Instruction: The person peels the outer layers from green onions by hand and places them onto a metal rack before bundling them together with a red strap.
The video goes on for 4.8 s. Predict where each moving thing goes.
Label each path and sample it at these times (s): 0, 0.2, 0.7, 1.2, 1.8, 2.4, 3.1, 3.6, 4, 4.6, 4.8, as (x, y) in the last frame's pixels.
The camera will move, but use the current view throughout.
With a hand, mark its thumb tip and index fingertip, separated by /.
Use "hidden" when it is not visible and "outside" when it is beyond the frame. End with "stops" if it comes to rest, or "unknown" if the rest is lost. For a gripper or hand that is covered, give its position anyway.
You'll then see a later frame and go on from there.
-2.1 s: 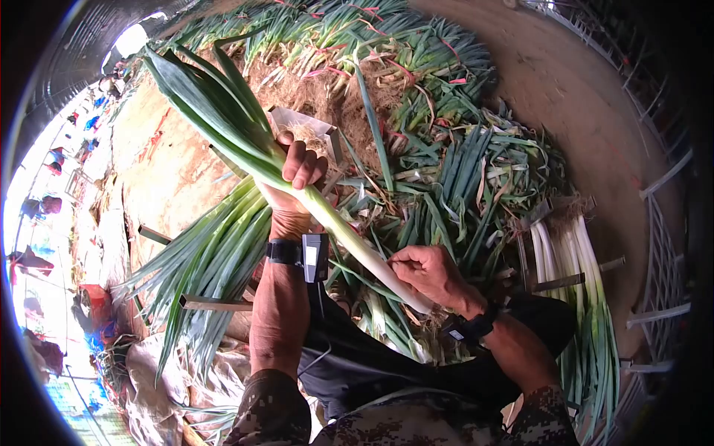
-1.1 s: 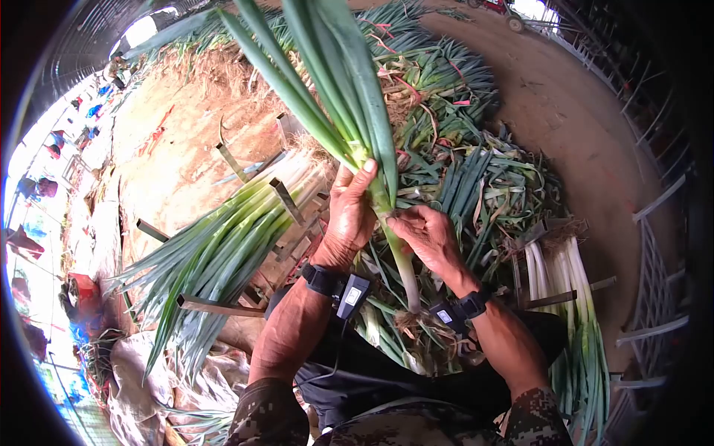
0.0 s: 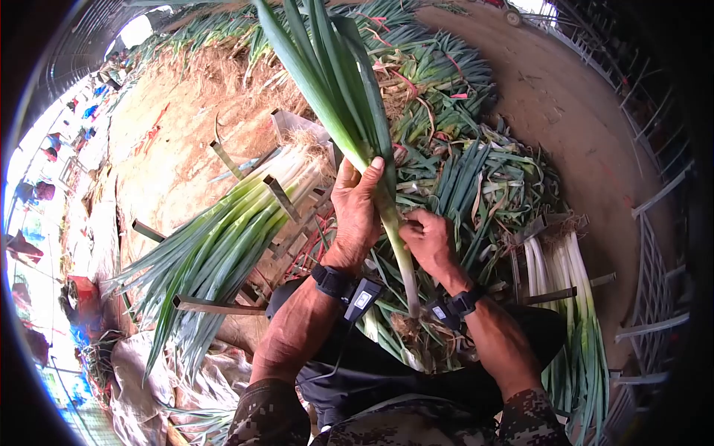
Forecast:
large green onion with straight stalk: (377, 178) (373, 177) (324, 170) (314, 177) (333, 174) (335, 162) (292, 163) (286, 166) (290, 170) (295, 172) (295, 173)
pale strip of onion skin: hidden (408, 218) (444, 274) (439, 300) hidden hidden hidden hidden hidden hidden hidden
left hand: (379, 161)/(372, 145) (360, 153)/(359, 141) (285, 142)/(318, 136) (275, 151)/(294, 142) (307, 148)/(311, 135) (333, 155)/(352, 156) (277, 144)/(292, 141) (266, 145)/(281, 144) (270, 148)/(290, 153) (284, 154)/(276, 150) (282, 155)/(257, 150)
right hand: (402, 227)/(403, 224) (417, 223)/(413, 222) (463, 246)/(452, 251) (448, 308)/(452, 307) (379, 234)/(387, 215) (399, 236)/(400, 226) (426, 314)/(428, 302) (425, 280)/(428, 277) (413, 282)/(418, 263) (418, 288)/(415, 271) (414, 291)/(418, 271)

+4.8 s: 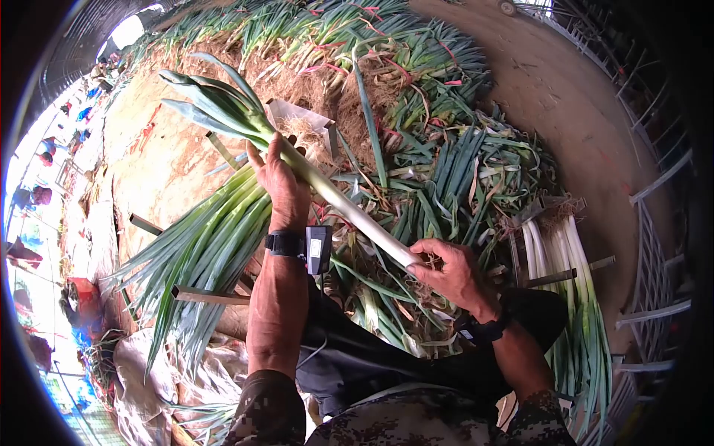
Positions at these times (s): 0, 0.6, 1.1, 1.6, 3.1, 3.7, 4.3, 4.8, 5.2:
large green onion with straight stalk: (290, 154) (284, 155) (294, 148) (331, 139) (465, 194) (636, 311) (577, 308) stops
left hand: (276, 137)/(252, 135) (243, 145)/(257, 134) (244, 151)/(274, 130) (301, 138)/(339, 138) (438, 223)/(438, 193) (448, 210)/(445, 190) (421, 220)/(411, 208) (425, 223)/(418, 211) (427, 223)/(417, 215)
right hand: (412, 269)/(416, 249) (408, 263)/(412, 251) (420, 255)/(421, 246) (383, 268)/(380, 254) (496, 199)/(480, 182) (638, 314)/(650, 294) (565, 324)/(574, 312) (571, 311)/(579, 298) (552, 318)/(560, 306)

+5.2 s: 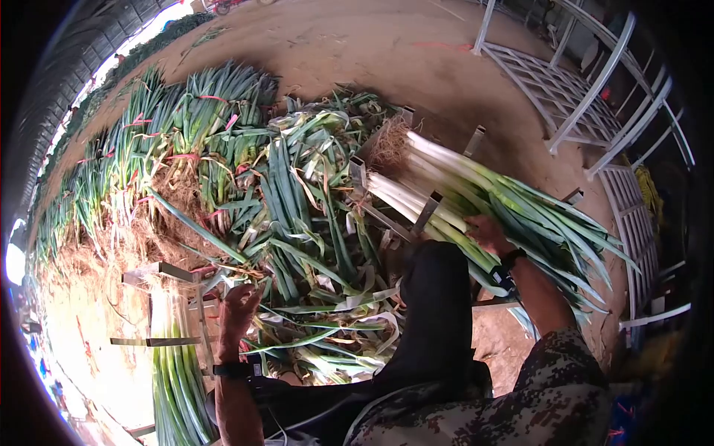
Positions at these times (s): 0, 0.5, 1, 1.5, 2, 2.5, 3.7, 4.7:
green onion with curved stalk: (296, 223) (296, 223) (296, 223) (296, 223) (296, 223) (296, 223) (296, 223) (287, 242)
left hand: (259, 293)/(253, 288) (264, 294)/(258, 288) (264, 295)/(261, 290) (263, 299)/(258, 291) (269, 301)/(263, 291) (269, 301)/(264, 291) (271, 292)/(274, 288) (298, 267)/(299, 261)
right hand: (466, 236)/(465, 218) (461, 238)/(456, 230) (473, 248)/(470, 224) (478, 247)/(472, 232) (463, 241)/(466, 217) (459, 245)/(461, 225) (298, 177)/(282, 183) (289, 176)/(277, 184)

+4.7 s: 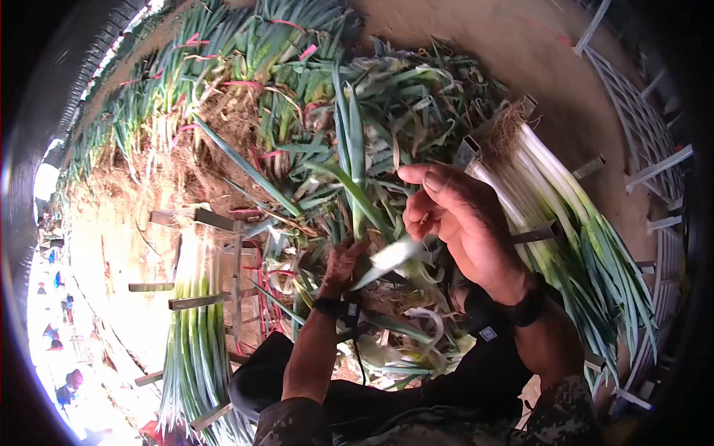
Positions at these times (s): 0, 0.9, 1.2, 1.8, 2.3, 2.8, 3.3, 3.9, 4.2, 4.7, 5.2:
green onion with curved stalk: (358, 212) (332, 198) (345, 177) (347, 186) (297, 233) (202, 263) (187, 278) (199, 285) (168, 307) (181, 310) (189, 308)
yellow-tipped outer onion leaf: hidden (405, 47) (430, 32) (437, 55) (279, 126) (284, 204) hidden hidden hidden hidden hidden
left hand: (370, 251)/(370, 241) (353, 259)/(356, 249) (338, 248)/(350, 230) (355, 309)/(352, 296) (278, 273)/(278, 226) (157, 271)/(167, 256) (136, 303)/(145, 280) (139, 305)/(149, 287) (119, 332)/(122, 311) (125, 333)/(133, 315) (148, 330)/(156, 317)
right hand: (438, 178)/(406, 176) (363, 218)/(340, 203) (368, 202)/(350, 173) (368, 214)/(353, 180) (290, 274)/(296, 258) (295, 285)/(298, 283) (327, 317)/(313, 276) (312, 381)/(307, 382) (397, 365)/(401, 354) (293, 324)/(298, 319) (401, 262)/(413, 262)

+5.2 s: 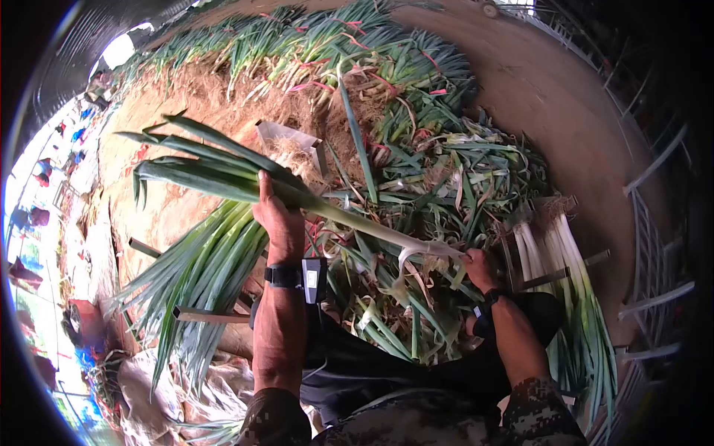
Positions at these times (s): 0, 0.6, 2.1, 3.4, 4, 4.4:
green onion with curved stalk: (290, 195) (272, 194) (265, 183) (243, 192) (253, 192) (254, 190)
left hand: (264, 175)/(279, 172) (237, 170)/(255, 162) (258, 161)/(260, 156) (229, 173)/(238, 157) (235, 169)/(250, 150) (237, 169)/(253, 151)
right hand: (462, 255)/(469, 260) (430, 265)/(435, 236) (378, 267)/(370, 254) (412, 258)/(419, 258) (404, 260)/(402, 240) (405, 272)/(402, 268)

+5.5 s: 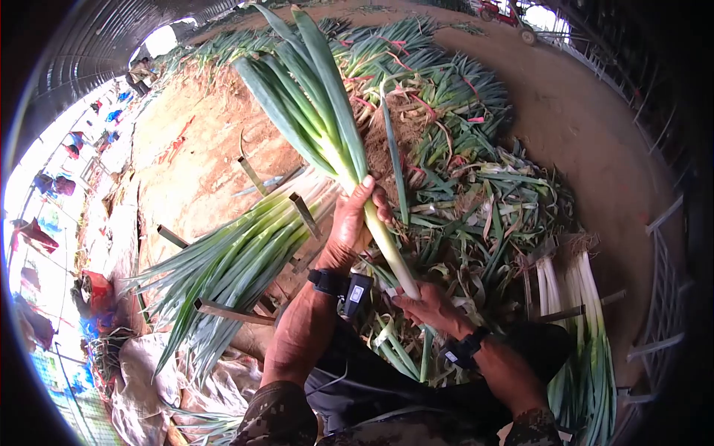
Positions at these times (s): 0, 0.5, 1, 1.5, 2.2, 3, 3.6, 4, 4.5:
green onion with curved stalk: (355, 187) (398, 194) (424, 200) (459, 236) (466, 263) (586, 315) (624, 368) (598, 363) (600, 349)
left hand: (367, 178)/(378, 178) (405, 191)/(418, 212) (434, 212)/(417, 202) (445, 236)/(447, 224) (455, 263)/(467, 234) (370, 214)/(365, 216) (386, 219)/(383, 214) (383, 227)/(377, 224) (388, 235)/(387, 234)
right hand: (396, 302)/(398, 297) (420, 282)/(423, 259) (427, 287)/(426, 275) (475, 262)/(473, 211) (471, 287)/(476, 248) (581, 328)/(586, 296) (619, 368)/(630, 351) (589, 370)/(601, 354) (589, 359)/(603, 346)

